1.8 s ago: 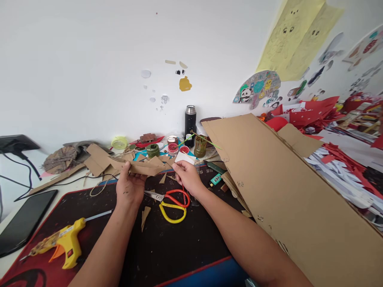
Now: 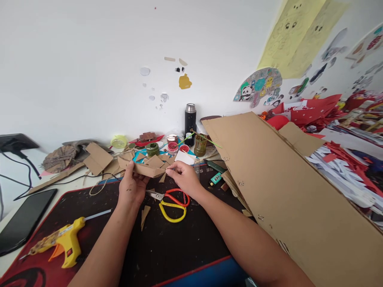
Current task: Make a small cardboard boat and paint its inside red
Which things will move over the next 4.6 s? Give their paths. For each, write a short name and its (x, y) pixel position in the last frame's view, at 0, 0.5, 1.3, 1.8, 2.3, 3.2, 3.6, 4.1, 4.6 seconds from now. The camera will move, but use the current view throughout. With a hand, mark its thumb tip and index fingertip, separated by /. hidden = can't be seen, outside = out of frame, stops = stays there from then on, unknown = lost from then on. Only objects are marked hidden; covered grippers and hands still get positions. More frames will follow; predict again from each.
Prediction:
small cardboard boat: (149, 170) (145, 170) (158, 175) (165, 181) (146, 169) (146, 174) stops
thin green paintbrush: (186, 138) (186, 138) (186, 138) (186, 138) (186, 138) (176, 135) (177, 132) (175, 135) (174, 136)
left hand: (134, 161)/(137, 161) (129, 161)/(134, 156) (154, 164)/(159, 163) (170, 174)/(170, 164) (151, 167)/(147, 162) (147, 169)/(146, 165) stops
right hand: (166, 170)/(168, 172) (168, 164)/(170, 168) (164, 165)/(168, 170) (163, 166)/(171, 170) (172, 160)/(175, 165) (171, 135)/(173, 142) (172, 132)/(175, 141) (171, 136)/(173, 144) (170, 138)/(174, 146)

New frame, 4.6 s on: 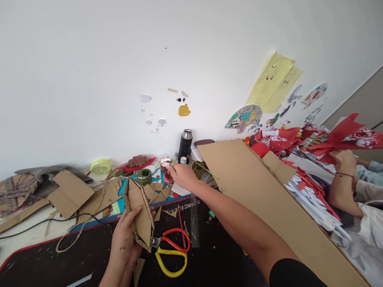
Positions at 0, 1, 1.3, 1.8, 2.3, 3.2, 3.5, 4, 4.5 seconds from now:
small cardboard boat: (140, 214) (142, 213) (142, 214) (142, 213) (143, 213) (141, 212) (143, 212) (148, 213) (148, 213)
thin green paintbrush: (172, 166) (175, 165) (181, 163) (184, 163) (186, 169) (189, 169) (181, 174) (166, 181) (167, 181)
left hand: (143, 207)/(137, 200) (136, 204)/(144, 197) (139, 204)/(145, 197) (137, 204)/(145, 197) (138, 204)/(146, 196) (130, 204)/(141, 196) (132, 204)/(141, 195) (139, 202)/(148, 194) (140, 202)/(148, 195)
right hand: (166, 166)/(170, 174) (169, 165)/(172, 174) (175, 162)/(174, 171) (177, 161)/(175, 170) (178, 167)/(177, 177) (187, 163)/(184, 173) (182, 164)/(177, 177) (163, 175)/(157, 186) (164, 176)/(158, 187)

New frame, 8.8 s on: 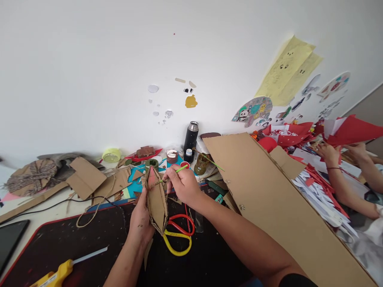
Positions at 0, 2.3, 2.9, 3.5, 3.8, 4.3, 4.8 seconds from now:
thin green paintbrush: (173, 174) (175, 166) (174, 169) stops
right hand: (166, 167)/(162, 180) (171, 160)/(165, 169) (170, 163)/(164, 173) (170, 168)/(166, 179) (170, 167)/(166, 179) (168, 167)/(164, 176) (166, 167)/(163, 176)

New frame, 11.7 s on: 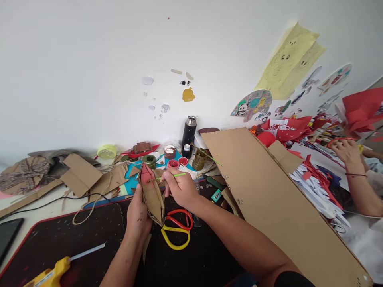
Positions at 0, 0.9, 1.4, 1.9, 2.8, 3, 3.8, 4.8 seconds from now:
small cardboard boat: (151, 195) (143, 192) (144, 193) (145, 194) (153, 193) stops
thin green paintbrush: (169, 177) (190, 158) (189, 157) (189, 156) (174, 170) (172, 177) (167, 173) (168, 171)
left hand: (142, 185)/(151, 178) (131, 186)/(135, 181) (133, 187)/(137, 182) (133, 187)/(137, 182) (143, 184)/(152, 179) stops
right hand: (163, 172)/(159, 183) (183, 153)/(180, 162) (180, 155)/(178, 163) (181, 153)/(180, 162) (171, 164)/(164, 176) (167, 169)/(164, 183) (164, 166)/(159, 179) (163, 165)/(158, 177)

